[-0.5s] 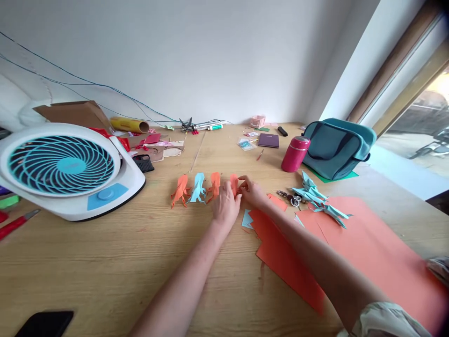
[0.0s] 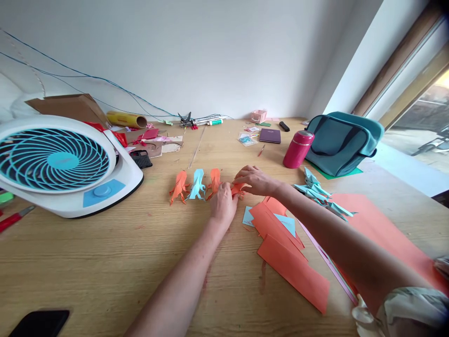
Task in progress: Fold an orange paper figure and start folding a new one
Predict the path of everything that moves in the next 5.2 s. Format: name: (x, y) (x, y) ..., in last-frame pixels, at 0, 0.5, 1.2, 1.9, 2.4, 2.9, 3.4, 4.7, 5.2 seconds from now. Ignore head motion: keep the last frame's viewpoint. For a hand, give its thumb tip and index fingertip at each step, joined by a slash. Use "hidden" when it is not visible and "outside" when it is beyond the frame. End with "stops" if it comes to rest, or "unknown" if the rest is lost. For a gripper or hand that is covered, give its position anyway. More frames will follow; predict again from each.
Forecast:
left hand: (236, 193)/(232, 189) (236, 194)/(232, 193) (236, 193)/(232, 192) (237, 193)/(232, 191) (237, 192)/(231, 191) (215, 217)/(220, 212) (218, 219)/(223, 217) (208, 262)/(216, 262) (207, 262)/(214, 263)
right hand: (242, 189)/(233, 185) (240, 191)/(234, 188) (239, 189)/(236, 189) (239, 188)/(236, 188) (247, 186)/(235, 176) (248, 206)/(243, 201) (242, 195)/(243, 195) unknown

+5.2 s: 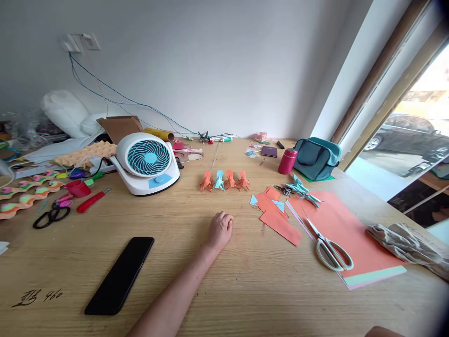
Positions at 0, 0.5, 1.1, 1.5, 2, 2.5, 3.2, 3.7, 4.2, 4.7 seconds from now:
bunch of orange paper offcuts: (277, 217) (277, 217) (277, 217) (277, 217) (276, 215) (269, 207) (263, 212) (265, 205) (266, 206) (280, 205)

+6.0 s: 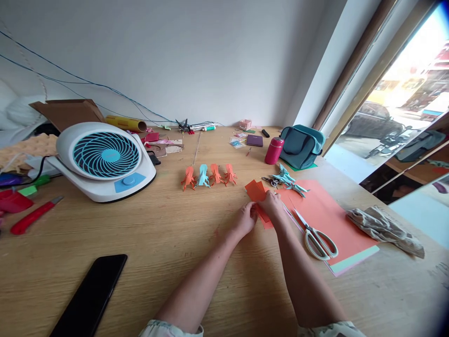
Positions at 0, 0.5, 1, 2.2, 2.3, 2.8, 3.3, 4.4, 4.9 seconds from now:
bunch of orange paper offcuts: (258, 198) (260, 198) (251, 208) (260, 196) stops
large orange paper sheet: (328, 215) (328, 215) (328, 215) (328, 215) (328, 215) (328, 215) (325, 212) (319, 204) (333, 172)
left hand: (255, 214)/(260, 205) (250, 212)/(253, 204) (245, 211)/(243, 195) (227, 208)/(229, 196) (221, 211)/(224, 202) (244, 223)/(252, 219) (313, 263)/(317, 252) (315, 262)/(317, 254) (288, 245)/(301, 240)
right hand: (259, 200)/(265, 196) (260, 197)/(263, 198) (266, 212)/(263, 215) (267, 199)/(265, 197) (266, 194)/(267, 190) (338, 220)/(342, 215) (329, 200)/(337, 202) (339, 187)/(342, 189) (358, 160)/(358, 156)

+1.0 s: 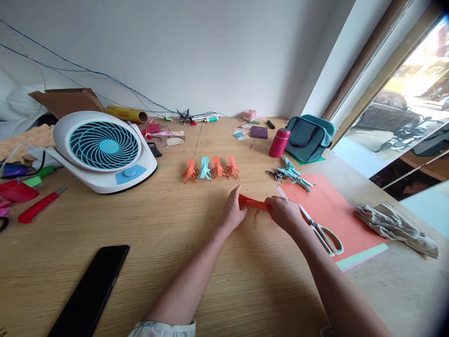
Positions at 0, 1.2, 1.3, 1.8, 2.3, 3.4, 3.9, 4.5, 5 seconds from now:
bunch of orange paper offcuts: (253, 203) (262, 190) stops
large orange paper sheet: (333, 211) (333, 211) (333, 211) (333, 211) (332, 208) (324, 200) (346, 167) (255, 221) (224, 250)
left hand: (246, 205)/(245, 189) (228, 202)/(231, 191) (222, 206)/(225, 196) (245, 218)/(253, 214) (315, 259)/(320, 248) (317, 258)/(320, 250) (290, 242)/(304, 237) (193, 227)/(201, 225) (201, 225)/(198, 213)
right hand: (268, 207)/(265, 210) (269, 193)/(268, 191) (269, 189)/(270, 184) (344, 217)/(348, 212) (335, 196)/(343, 198) (347, 182)/(350, 184) (373, 154)/(373, 149) (270, 186)/(270, 188) (265, 191)/(271, 197)

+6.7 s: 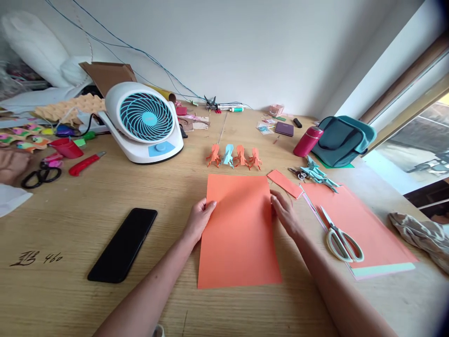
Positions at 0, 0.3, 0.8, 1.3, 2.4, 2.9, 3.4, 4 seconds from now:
large orange paper sheet: (239, 227) (246, 236) (250, 235) (244, 230) (253, 223) (251, 219) (253, 212) (254, 205)
left hand: (218, 203)/(218, 205) (223, 205)/(214, 192) (228, 215)/(229, 211) (222, 208)/(222, 204) (231, 223)/(235, 210) (229, 220)/(231, 212) (229, 217)/(231, 213) (227, 214)/(229, 217)
right hand: (273, 197)/(265, 191) (270, 215)/(271, 201) (274, 217)/(271, 214) (275, 220)/(269, 221) (283, 224)/(275, 218) (278, 227)/(273, 218) (278, 221)/(273, 220) (280, 221)/(276, 218)

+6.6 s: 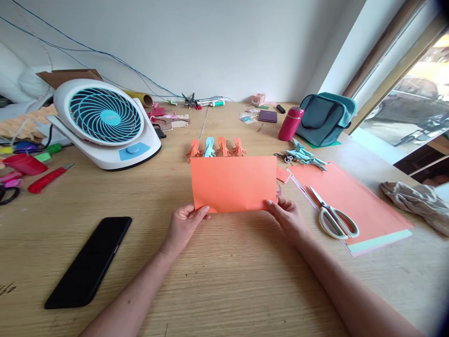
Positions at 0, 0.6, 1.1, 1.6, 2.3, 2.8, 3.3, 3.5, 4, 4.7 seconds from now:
large orange paper sheet: (234, 184) (231, 200) (230, 195) (240, 203) (238, 205) (236, 210) (236, 210) (237, 209) (237, 210) (238, 213)
left hand: (210, 209)/(210, 209) (212, 214)/(209, 209) (209, 208)/(207, 206) (214, 215)/(213, 208) (208, 209)/(211, 205) (208, 209)/(208, 206) (208, 207)/(202, 198) (208, 207)/(194, 187) (208, 208)/(208, 203) (210, 209)/(210, 205)
right hand: (266, 202)/(266, 209) (260, 210)/(267, 214) (262, 204)/(264, 212) (268, 204)/(260, 199) (263, 207)/(260, 206) (265, 207)/(261, 209) (267, 204)/(271, 196) (267, 203)/(270, 187) (269, 204)/(263, 202) (267, 203)/(265, 208)

